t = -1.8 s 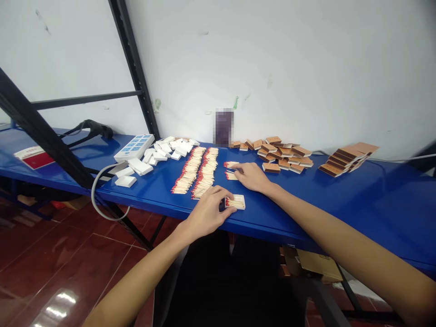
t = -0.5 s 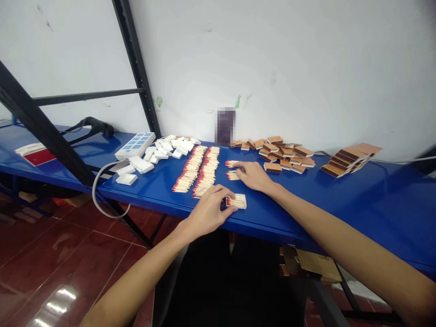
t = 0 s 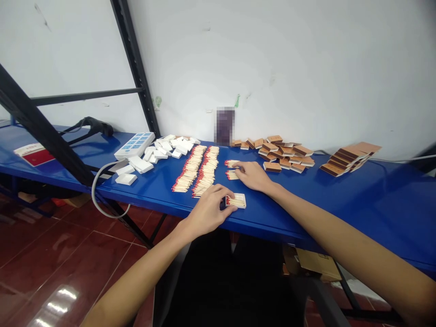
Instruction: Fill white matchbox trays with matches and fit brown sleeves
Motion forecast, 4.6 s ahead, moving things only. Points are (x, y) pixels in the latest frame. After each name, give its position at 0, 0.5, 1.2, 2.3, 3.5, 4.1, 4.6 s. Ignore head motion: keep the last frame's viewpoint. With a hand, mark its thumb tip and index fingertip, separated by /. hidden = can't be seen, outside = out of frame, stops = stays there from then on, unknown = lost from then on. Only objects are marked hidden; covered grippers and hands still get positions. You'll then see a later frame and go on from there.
bunch of red-tipped matches: (233, 175) (235, 177) (237, 179) (236, 198) stops
left hand: (237, 207)/(235, 202) (236, 206)/(235, 202) (236, 207)/(236, 196) (237, 206)/(236, 197) (236, 206)/(236, 186) (237, 206)/(235, 199) (238, 206)/(238, 196)
right hand: (238, 170)/(232, 167) (242, 173)/(233, 165) (238, 182)/(239, 181) (240, 200)/(242, 199) (243, 189)/(246, 189) (238, 202)/(239, 200) (241, 203)/(238, 200)

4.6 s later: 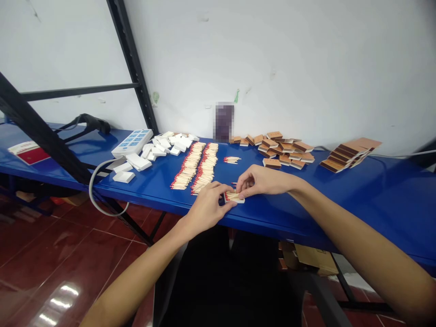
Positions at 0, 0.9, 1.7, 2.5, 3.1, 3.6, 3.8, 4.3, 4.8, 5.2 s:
brown matchbox sleeve: (272, 163) (272, 163) (272, 163) (272, 163) (272, 163) (271, 164) (271, 170) (256, 200) (256, 195) (248, 192)
a few red-tipped matches: (235, 183) (238, 184) (240, 184) (236, 193) (235, 194) hidden hidden hidden hidden hidden
left hand: (237, 203)/(237, 193) (235, 203)/(235, 183) (235, 203)/(235, 183) (236, 203)/(234, 197) (237, 203)/(237, 196) (236, 203)/(231, 198) (236, 203)/(231, 199) (236, 203)/(232, 199) (236, 203)/(234, 196) (238, 205)/(235, 194)
right hand: (240, 200)/(237, 196) (244, 186)/(245, 187) (248, 189)/(252, 189) (237, 197)/(241, 198) (240, 195)/(243, 191) (269, 172)/(261, 164) (268, 177)/(261, 169) (247, 208)/(235, 189) (258, 208)/(245, 189) (250, 204)/(245, 191)

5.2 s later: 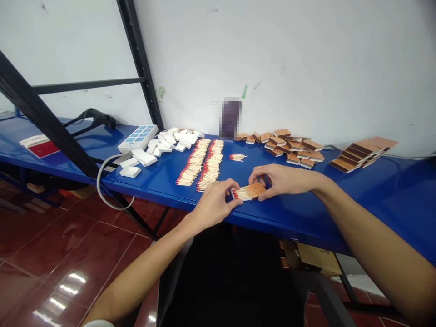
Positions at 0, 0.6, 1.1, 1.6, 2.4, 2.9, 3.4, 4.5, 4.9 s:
brown matchbox sleeve: (255, 190) (246, 190) (355, 162) (346, 156) (339, 161) stops
brown matchbox sleeve: hidden hidden hidden hidden (272, 145) (270, 157) (278, 164) stops
small pile of red-tipped matches: (238, 157) (238, 157) (238, 157) (238, 157) (238, 157) (238, 157) (237, 156) (238, 166) (238, 166)
left hand: (244, 203)/(241, 192) (240, 202)/(242, 179) (241, 198)/(242, 189) (191, 149)/(192, 154) (186, 146)/(191, 142) (231, 182)/(242, 180) (242, 190)/(247, 183) (243, 208)/(246, 195) (241, 208)/(245, 195)
right hand: (256, 202)/(251, 189) (247, 203)/(240, 190) (344, 164)/(343, 162) (331, 158)/(328, 152) (272, 147)/(272, 147) (273, 162)/(271, 163) (239, 156)/(235, 151) (240, 170)/(237, 172) (240, 168)/(237, 171)

